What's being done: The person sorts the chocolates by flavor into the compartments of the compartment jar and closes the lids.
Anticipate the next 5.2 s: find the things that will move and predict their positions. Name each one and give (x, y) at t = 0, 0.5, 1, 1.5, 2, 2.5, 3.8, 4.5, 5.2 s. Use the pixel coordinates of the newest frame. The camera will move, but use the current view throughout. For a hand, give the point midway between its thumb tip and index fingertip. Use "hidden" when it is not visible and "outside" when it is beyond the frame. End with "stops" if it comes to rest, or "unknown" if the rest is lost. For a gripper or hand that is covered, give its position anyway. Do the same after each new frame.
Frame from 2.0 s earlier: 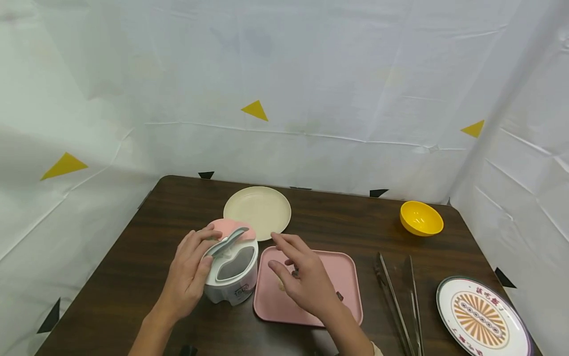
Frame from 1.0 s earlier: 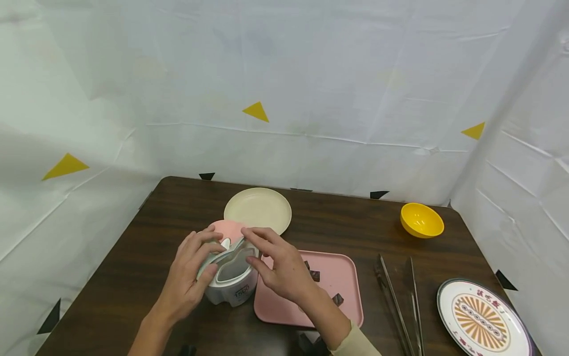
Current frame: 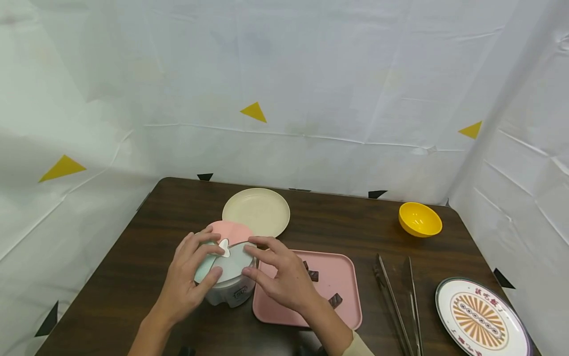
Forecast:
left hand: (228, 258) (229, 259) (229, 260) (229, 259) (230, 259) (227, 259) (228, 231) (227, 229) (212, 234)
right hand: (248, 256) (249, 258) (250, 259) (250, 259) (250, 259) (249, 259) (249, 244) (248, 245) (247, 254)

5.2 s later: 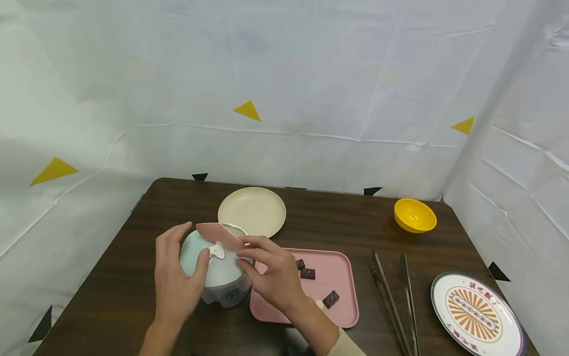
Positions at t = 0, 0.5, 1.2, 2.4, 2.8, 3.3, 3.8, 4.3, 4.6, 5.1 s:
left hand: (207, 235) (223, 254) (222, 251) (218, 250) (218, 251) (220, 251) (239, 254) (239, 256) (232, 255) (223, 256)
right hand: (242, 254) (247, 252) (241, 267) (278, 271) (356, 266) (392, 280) (327, 271) (264, 251) (253, 243) (242, 247)

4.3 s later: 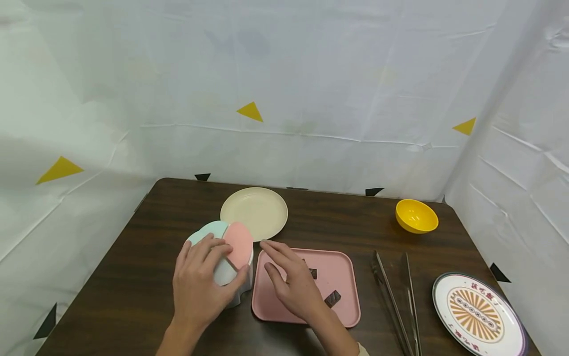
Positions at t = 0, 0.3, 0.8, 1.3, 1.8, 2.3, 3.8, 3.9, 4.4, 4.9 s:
metal tongs: (401, 304) (401, 304) (401, 304) (401, 304) (401, 304) (401, 304) (398, 294) (396, 292) (340, 304) (330, 304)
left hand: (242, 255) (235, 254) (226, 255) (222, 261) stops
right hand: (266, 251) (255, 242) (245, 246) (245, 253) (259, 263) (344, 264) (396, 291) (393, 288) (342, 305) (333, 304)

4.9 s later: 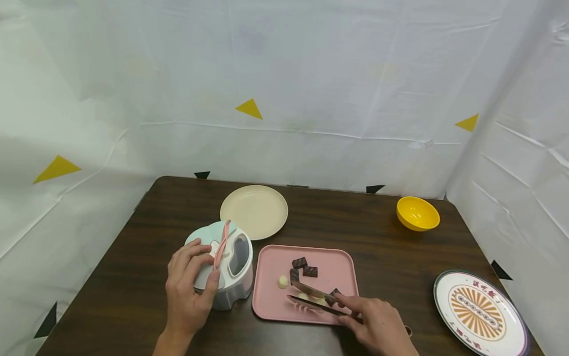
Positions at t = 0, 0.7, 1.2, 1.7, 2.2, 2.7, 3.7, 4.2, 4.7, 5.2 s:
metal tongs: (331, 305) (331, 297) (316, 278) (281, 263) (272, 263) (272, 264) (306, 281) (305, 286) (304, 288) (306, 278)
round white chocolate: (303, 298) (304, 286) (284, 266) (249, 253) (241, 252) hidden hidden hidden hidden hidden
right hand: (334, 302) (340, 296) (327, 279) (294, 265) (286, 264) (283, 264) (314, 279) (310, 285) (310, 287) (317, 279)

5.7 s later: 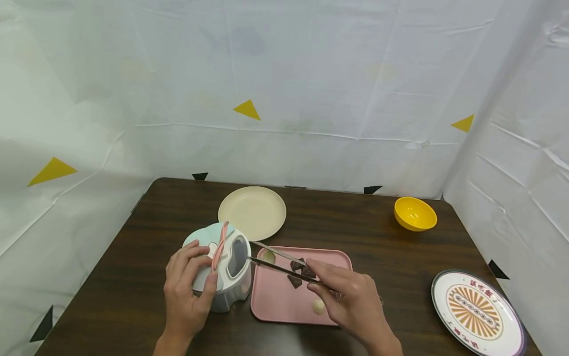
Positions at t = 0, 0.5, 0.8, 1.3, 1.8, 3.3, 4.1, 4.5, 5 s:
metal tongs: (293, 267) (268, 265) (266, 265) (268, 265) (287, 267) (340, 308) (316, 277) (286, 263) (270, 263)
round white chocolate: (267, 257) (240, 256) (238, 256) hidden hidden hidden hidden hidden hidden
round white chocolate: (319, 306) hidden hidden hidden hidden (321, 303) (288, 265) (258, 254) (239, 254)
right hand: (308, 270) (284, 268) (281, 268) (282, 266) (300, 269) (349, 306) (328, 279) (300, 267) (283, 264)

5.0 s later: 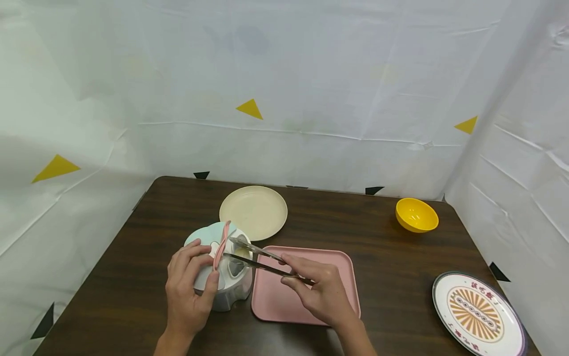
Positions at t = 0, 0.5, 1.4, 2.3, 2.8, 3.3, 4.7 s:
metal tongs: (271, 263) (272, 264) (329, 265) (393, 285) (396, 290) (395, 292) (395, 304)
round white chocolate: (241, 253) (237, 271) stops
right hand: (284, 265) (284, 264) (330, 264) (392, 283) (397, 287) (394, 288) (319, 247)

